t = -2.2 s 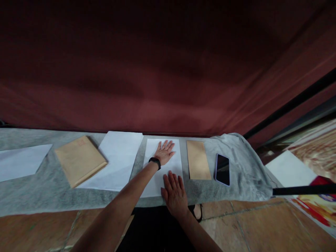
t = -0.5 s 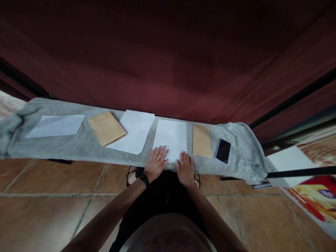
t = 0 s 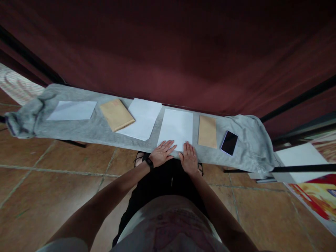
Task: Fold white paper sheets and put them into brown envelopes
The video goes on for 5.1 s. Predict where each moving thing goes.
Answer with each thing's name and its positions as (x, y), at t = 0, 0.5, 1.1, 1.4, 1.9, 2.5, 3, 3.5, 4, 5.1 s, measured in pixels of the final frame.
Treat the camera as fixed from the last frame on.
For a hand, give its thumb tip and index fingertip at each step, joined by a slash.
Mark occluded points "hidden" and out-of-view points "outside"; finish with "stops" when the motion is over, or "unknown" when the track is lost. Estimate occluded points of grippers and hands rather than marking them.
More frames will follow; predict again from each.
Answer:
left hand: (172, 157)/(177, 146) (173, 156)/(176, 146) (173, 136)/(173, 126) (176, 127)/(177, 120) (177, 119)/(178, 114) (175, 122)/(174, 116) (173, 140)/(174, 131) unknown
right hand: (179, 154)/(184, 144) (180, 151)/(182, 142) (179, 139)/(182, 132) (178, 125)/(178, 120) (180, 118)/(181, 113) (183, 118)/(186, 113) (178, 140)/(182, 132) (180, 141)/(186, 134) (178, 143)/(182, 135) (179, 143)/(183, 134)

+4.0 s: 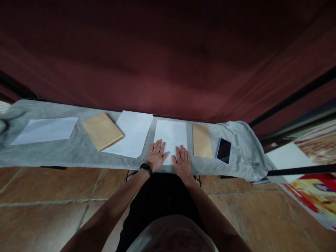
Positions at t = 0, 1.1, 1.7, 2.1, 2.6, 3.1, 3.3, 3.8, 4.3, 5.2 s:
left hand: (169, 153)/(166, 143) (179, 131)/(177, 124) (166, 140)/(163, 131) (166, 158)/(167, 149) (164, 165)/(166, 154) (158, 140)/(156, 140) (158, 140)/(156, 140) (157, 142)/(154, 142) (155, 151)/(152, 150) (157, 147)/(155, 146)
right hand: (174, 157)/(177, 148) (175, 157)/(178, 146) (176, 157)/(178, 147) (176, 157)/(178, 147) (178, 165)/(181, 154) (185, 151)/(185, 146) (185, 149)/(185, 145) (187, 153)/(182, 148) (189, 168)/(182, 158) (183, 146)/(182, 145)

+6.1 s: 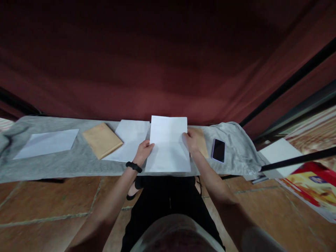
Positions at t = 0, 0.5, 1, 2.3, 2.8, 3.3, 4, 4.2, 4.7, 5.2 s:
white paper sheet: (169, 143) (167, 150) (167, 150) (167, 155) (167, 148) stops
left hand: (157, 144)/(154, 145) (155, 151)/(152, 145) (169, 159)/(167, 150) (151, 164)/(152, 163) (153, 155)/(153, 157) (153, 154)/(151, 147) (154, 154)/(155, 149) (154, 154)/(154, 150) (168, 148)/(165, 140) (164, 148)/(163, 141)
right hand: (185, 133)/(183, 131) (173, 160)/(171, 152) (174, 161)/(175, 152) (185, 164)/(183, 162) (183, 154)/(182, 156) (182, 154)/(183, 149) (164, 151)/(164, 144) (166, 150)/(167, 143) (171, 148)/(173, 140) (165, 146)/(166, 140)

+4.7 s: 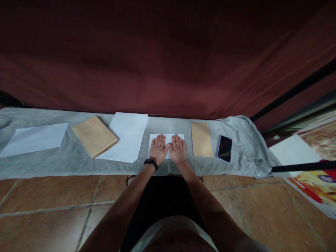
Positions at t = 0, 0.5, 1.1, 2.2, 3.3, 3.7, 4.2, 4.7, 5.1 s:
left hand: (168, 145)/(164, 137) (163, 145)/(162, 137) (162, 143)/(154, 135) (161, 154)/(156, 145) (163, 144)/(158, 135) (161, 149)/(154, 140) (159, 158)/(157, 148) (161, 165)/(154, 153) (168, 169)/(167, 157)
right hand: (171, 145)/(173, 137) (164, 144)/(165, 136) (176, 143)/(181, 135) (175, 148)/(178, 139) (173, 142)/(179, 134) (176, 143)/(183, 135) (168, 157)/(169, 147) (176, 161)/(183, 151) (175, 162)/(180, 152)

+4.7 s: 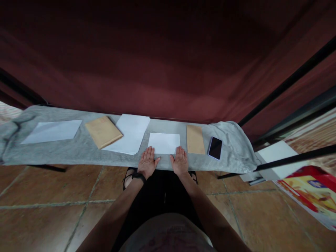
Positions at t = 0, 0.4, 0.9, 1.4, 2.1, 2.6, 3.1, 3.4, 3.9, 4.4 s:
white paper sheet: (164, 143) (164, 143) (164, 143) (165, 144) (165, 141) (168, 135) (166, 145) stops
left hand: (158, 158)/(153, 149) (164, 162)/(164, 152) (162, 150)/(163, 144) (159, 143)/(155, 137) (152, 142)/(153, 139) (156, 143)/(157, 141) (154, 149)/(148, 138) (156, 149)/(155, 139) (164, 155)/(161, 145) (156, 157)/(162, 153)
right hand: (171, 156)/(178, 148) (170, 156)/(175, 148) (163, 146)/(164, 140) (168, 141)/(173, 134) (162, 151)/(165, 142) (173, 139)/(168, 136) (182, 150)/(183, 146) (171, 151)/(169, 145) (167, 151)/(171, 143) (169, 148)/(172, 142)

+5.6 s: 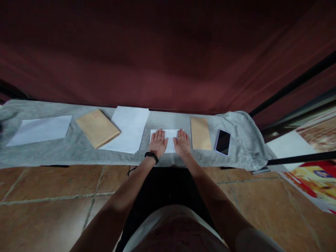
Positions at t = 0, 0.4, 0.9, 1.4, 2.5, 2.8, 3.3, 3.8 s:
left hand: (167, 140)/(164, 131) (173, 138)/(174, 131) (170, 143)/(172, 134) (165, 141)/(165, 132) (160, 151)/(158, 142) (163, 155)/(161, 145) (164, 159)/(160, 148) (167, 155)/(167, 145)
right hand: (175, 139)/(179, 131) (176, 138)/(179, 131) (174, 140)/(174, 133) (173, 139)/(177, 131) (172, 152)/(173, 143) (172, 157)/(177, 146) (175, 159)/(180, 149) (169, 152)/(169, 144)

